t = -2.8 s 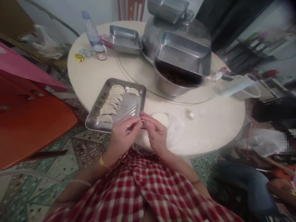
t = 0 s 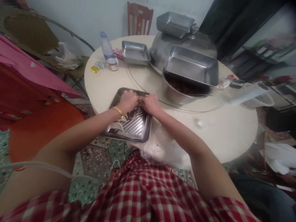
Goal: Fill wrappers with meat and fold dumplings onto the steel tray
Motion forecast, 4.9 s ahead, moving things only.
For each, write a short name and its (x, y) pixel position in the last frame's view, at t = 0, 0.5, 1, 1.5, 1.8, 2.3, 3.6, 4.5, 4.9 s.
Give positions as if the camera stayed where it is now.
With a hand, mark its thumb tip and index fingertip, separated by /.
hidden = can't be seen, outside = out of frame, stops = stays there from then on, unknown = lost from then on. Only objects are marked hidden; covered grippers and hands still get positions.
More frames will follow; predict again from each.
left hand: (138, 101)/(137, 102) (140, 101)/(139, 102) (142, 101)/(141, 101) (142, 102)/(142, 103) (141, 100)/(141, 100) (134, 102)/(133, 104) (140, 101)/(139, 101) (143, 101)/(141, 103) (141, 96)/(141, 95)
right hand: (142, 101)/(143, 103) (143, 102)/(145, 103) (145, 103)/(146, 104) (146, 103)/(146, 104) (146, 104)/(146, 104) (146, 103)/(146, 104) (144, 101)/(145, 102) (187, 120)/(183, 120) (201, 129)/(197, 128)

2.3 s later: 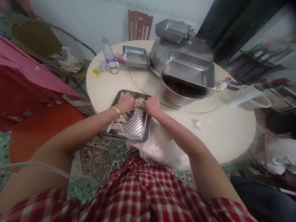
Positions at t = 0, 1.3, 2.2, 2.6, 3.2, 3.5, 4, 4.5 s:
left hand: (134, 104)/(132, 105) (140, 103)/(138, 103) (143, 103)/(140, 105) (140, 98)/(140, 97) (180, 146)/(179, 147) (176, 143)/(180, 142) (170, 136)/(167, 137) (168, 138)/(166, 136)
right hand: (146, 105)/(146, 106) (144, 103)/(145, 104) (185, 120)/(182, 120) (199, 130)/(195, 128) (193, 140)/(191, 137) (212, 144)/(208, 142) (182, 138)/(178, 140) (182, 139)/(178, 139)

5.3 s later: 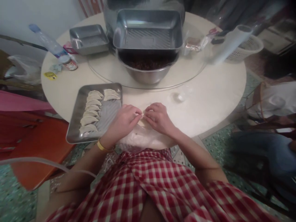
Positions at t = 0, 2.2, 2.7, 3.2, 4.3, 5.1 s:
right hand: (144, 115)/(144, 116) (110, 176)/(85, 155) (88, 184)/(36, 155) (117, 181)/(99, 169) (151, 129)/(146, 131) (171, 63)/(168, 61)

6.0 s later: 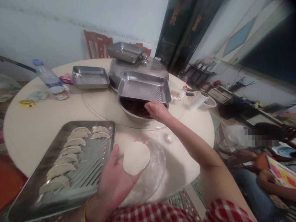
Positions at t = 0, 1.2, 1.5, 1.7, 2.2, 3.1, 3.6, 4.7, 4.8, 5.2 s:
round dumpling wrapper: (136, 158) (133, 161) (132, 159) (133, 160) (136, 169) (137, 169) (133, 170) (135, 169) (135, 171) (131, 175)
metal spoon: (146, 109) (145, 108) (149, 104) (157, 112) (154, 155) (151, 162) (158, 147) hidden hidden hidden
scoop of meat filling: hidden hidden (139, 106) (142, 113) (134, 165) (134, 164) (134, 169) (134, 167) (133, 169) (130, 173)
left hand: (122, 145)/(138, 141) (119, 148)/(135, 143) (116, 147)/(134, 141) (118, 148)/(137, 142) (119, 151)/(140, 148) (137, 162)/(140, 150) (135, 162)/(140, 153) (141, 173)/(138, 145) (142, 174)/(140, 149) (141, 179)/(142, 156)
right hand: (145, 107)/(145, 111) (150, 102)/(146, 107) (165, 99)/(161, 102) (175, 108)/(170, 112) (184, 161)/(174, 161) (184, 190)/(171, 184) (196, 172)/(183, 167) (154, 168)/(144, 169) (150, 175)/(140, 176) (142, 181)/(133, 176)

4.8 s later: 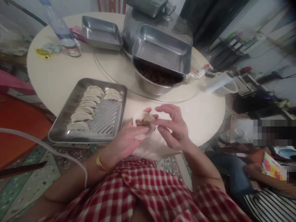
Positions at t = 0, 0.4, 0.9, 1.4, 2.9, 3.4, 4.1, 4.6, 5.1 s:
scoop of meat filling: (143, 123) (140, 125) (143, 127) (142, 125) (146, 130) (142, 125) (144, 124) (149, 129) (147, 129)
left hand: (151, 127)/(151, 109) (150, 130)/(152, 114) (134, 111)/(151, 111) (129, 108)/(148, 110) (133, 111)/(152, 113) (127, 108)/(149, 110) (129, 107)/(148, 107) (136, 111)/(155, 112) (133, 110)/(152, 111)
right hand: (159, 128)/(150, 125) (151, 131)/(143, 127) (156, 125)/(145, 119) (160, 134)/(154, 124) (167, 133)/(156, 119) (165, 144)/(154, 128) (188, 110)/(185, 105) (161, 134)/(153, 115) (186, 115)/(177, 107)

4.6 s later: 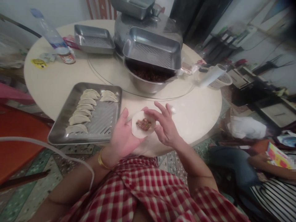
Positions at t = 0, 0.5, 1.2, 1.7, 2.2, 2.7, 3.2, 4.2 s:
round dumpling wrapper: (143, 125) (143, 124) (145, 124) (139, 125) (139, 119) (140, 119) (139, 120) (140, 122)
scoop of meat filling: (144, 125) (143, 125) (145, 124) (142, 121) (139, 118) (140, 119) (139, 120) (140, 121)
left hand: (129, 108)/(149, 108) (126, 107)/(146, 108) (130, 107)/(148, 108) (130, 109)/(147, 106) (121, 103)/(140, 101) (121, 102)/(141, 102) (121, 103)/(142, 103) (124, 104)/(143, 105)
right hand: (154, 127)/(146, 110) (177, 108)/(170, 101) (187, 102)/(184, 98) (141, 133)/(134, 120) (141, 152)/(134, 142) (149, 151)/(142, 144) (155, 144)/(147, 141) (153, 136)/(150, 136)

